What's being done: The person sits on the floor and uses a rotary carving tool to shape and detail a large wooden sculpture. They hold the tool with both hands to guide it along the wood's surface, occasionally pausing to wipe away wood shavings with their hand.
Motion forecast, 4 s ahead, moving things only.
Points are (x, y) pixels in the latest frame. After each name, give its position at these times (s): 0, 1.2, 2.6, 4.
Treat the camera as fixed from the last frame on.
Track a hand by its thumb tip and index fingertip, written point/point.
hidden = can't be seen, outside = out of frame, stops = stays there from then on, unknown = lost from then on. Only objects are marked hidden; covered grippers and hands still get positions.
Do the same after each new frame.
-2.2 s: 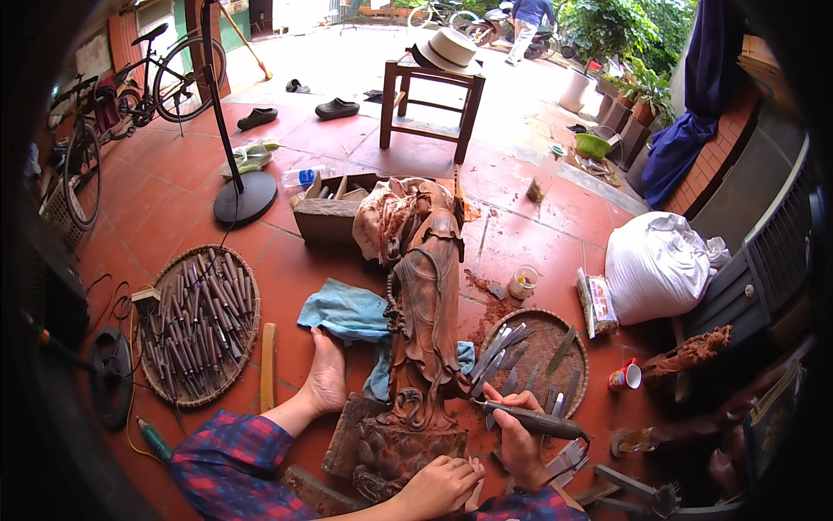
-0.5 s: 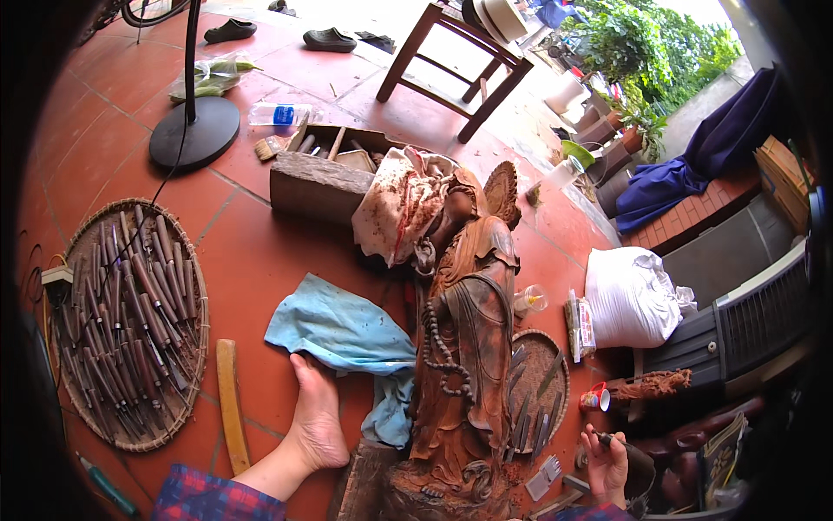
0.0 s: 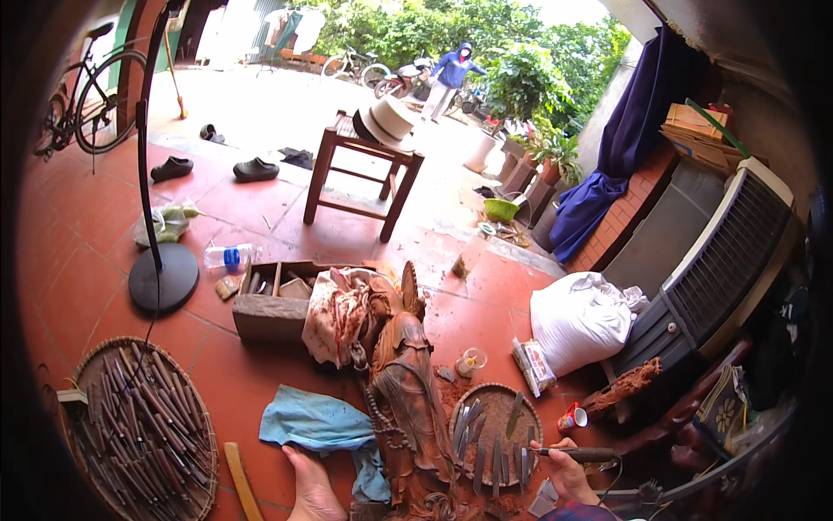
grey corded rotary carving tool: (581, 455) (593, 425) (583, 412) (515, 479)
left hand: (281, 445)/(307, 422) (332, 480)/(303, 446) outside (536, 503)/(523, 471)
right hand: (553, 452)/(558, 449) (554, 411)/(562, 409) (550, 420)/(555, 414) (484, 485)/(491, 476)

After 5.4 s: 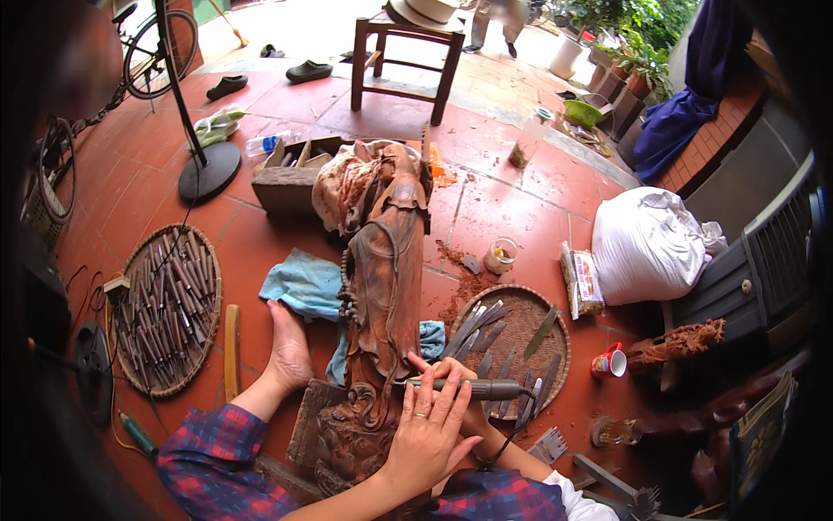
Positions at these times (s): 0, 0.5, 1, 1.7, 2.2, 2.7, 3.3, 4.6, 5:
left hand: (479, 441)/(464, 385) (497, 434)/(486, 378) (489, 439)/(482, 379) (486, 448)/(481, 386) (487, 452)/(479, 394) (483, 445)/(472, 388) (482, 443)/(469, 385) (478, 454)/(468, 402) (475, 448)/(466, 396)
right hand: (429, 383)/(437, 377) (441, 387)/(462, 381) (437, 385)/(457, 378) (436, 387)/(454, 384) (437, 386)/(452, 387) (439, 380)/(450, 386) (443, 378)/(449, 383) (441, 394)/(447, 395) (441, 388)/(447, 391)

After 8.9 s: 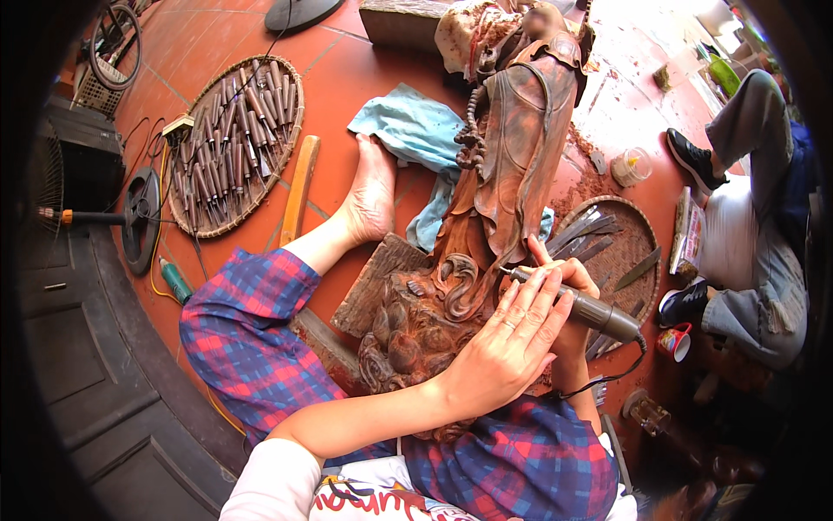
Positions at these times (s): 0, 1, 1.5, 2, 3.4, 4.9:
grey corded rotary carving tool: (579, 303) (567, 305) (562, 300) (549, 307) (570, 342) (571, 320)
right hand: (539, 282)/(542, 285) (513, 293)/(521, 285) (512, 279)/(515, 268) (501, 289)/(511, 275) (529, 307)/(545, 303) (516, 297)/(533, 291)

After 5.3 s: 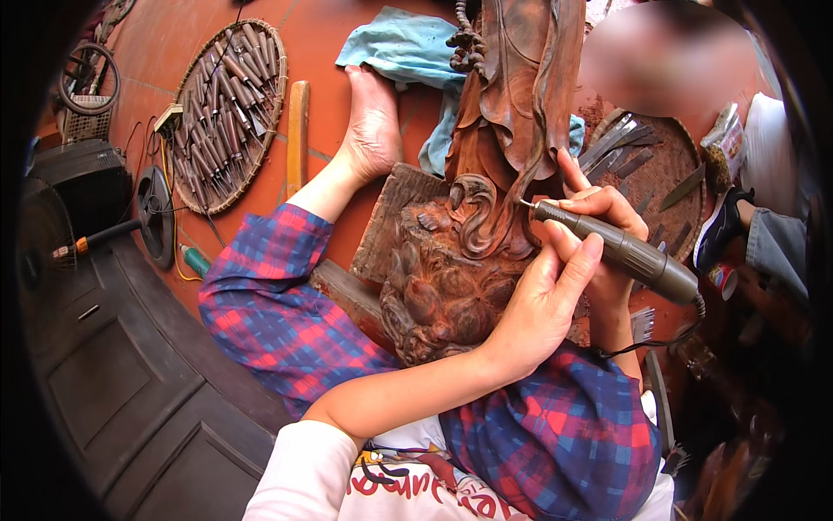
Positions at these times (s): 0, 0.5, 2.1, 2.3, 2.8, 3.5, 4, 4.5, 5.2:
grey corded rotary carving tool: (616, 249) (615, 252) (633, 295) (606, 333) (603, 320) (579, 317) (570, 308) (583, 311) (585, 312)
left hand: (588, 238)/(597, 233) (588, 243)/(596, 244) (540, 348)/(571, 296) (562, 429)/(580, 410) (568, 392)/(602, 328) (545, 385)/(570, 321) (542, 378)/(560, 308) (548, 378)/(568, 309) (550, 379)/(568, 311)
right hand: (548, 220)/(566, 212) (545, 232)/(560, 224) (556, 258)/(573, 233) (547, 287)/(568, 277) (550, 295)/(559, 280) (520, 292)/(536, 274) (522, 274)/(526, 266) (522, 282)/(533, 267) (538, 283)/(538, 275)

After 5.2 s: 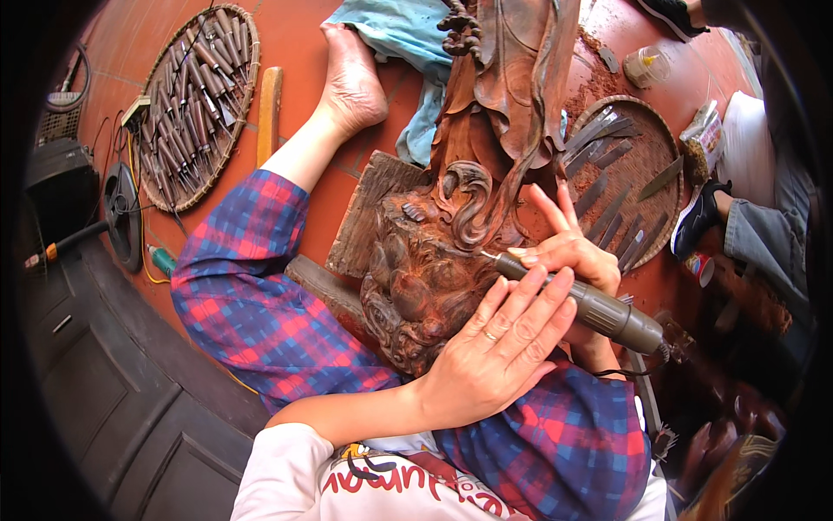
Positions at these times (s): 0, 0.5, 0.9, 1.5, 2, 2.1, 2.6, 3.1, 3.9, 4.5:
grey corded rotary carving tool: (581, 301) (587, 290) (597, 277) (598, 274) (583, 298) (581, 297) (586, 296) (586, 291) (590, 287) (597, 274)
left hand: (545, 368)/(564, 301) (549, 359)/(569, 288) (557, 343)/(583, 274) (559, 340)/(584, 266) (540, 359)/(563, 293) (539, 359)/(563, 291) (546, 358)/(568, 292) (543, 352)/(568, 285) (543, 349)/(569, 282) (551, 332)/(580, 259)
right hand: (536, 273)/(532, 264) (538, 258)/(536, 253) (544, 242)/(553, 239) (560, 232)/(555, 233) (531, 269)/(532, 262) (531, 269)/(532, 262) (531, 271)/(542, 264) (533, 262)/(540, 258) (534, 264)/(543, 255) (539, 241)/(548, 234)

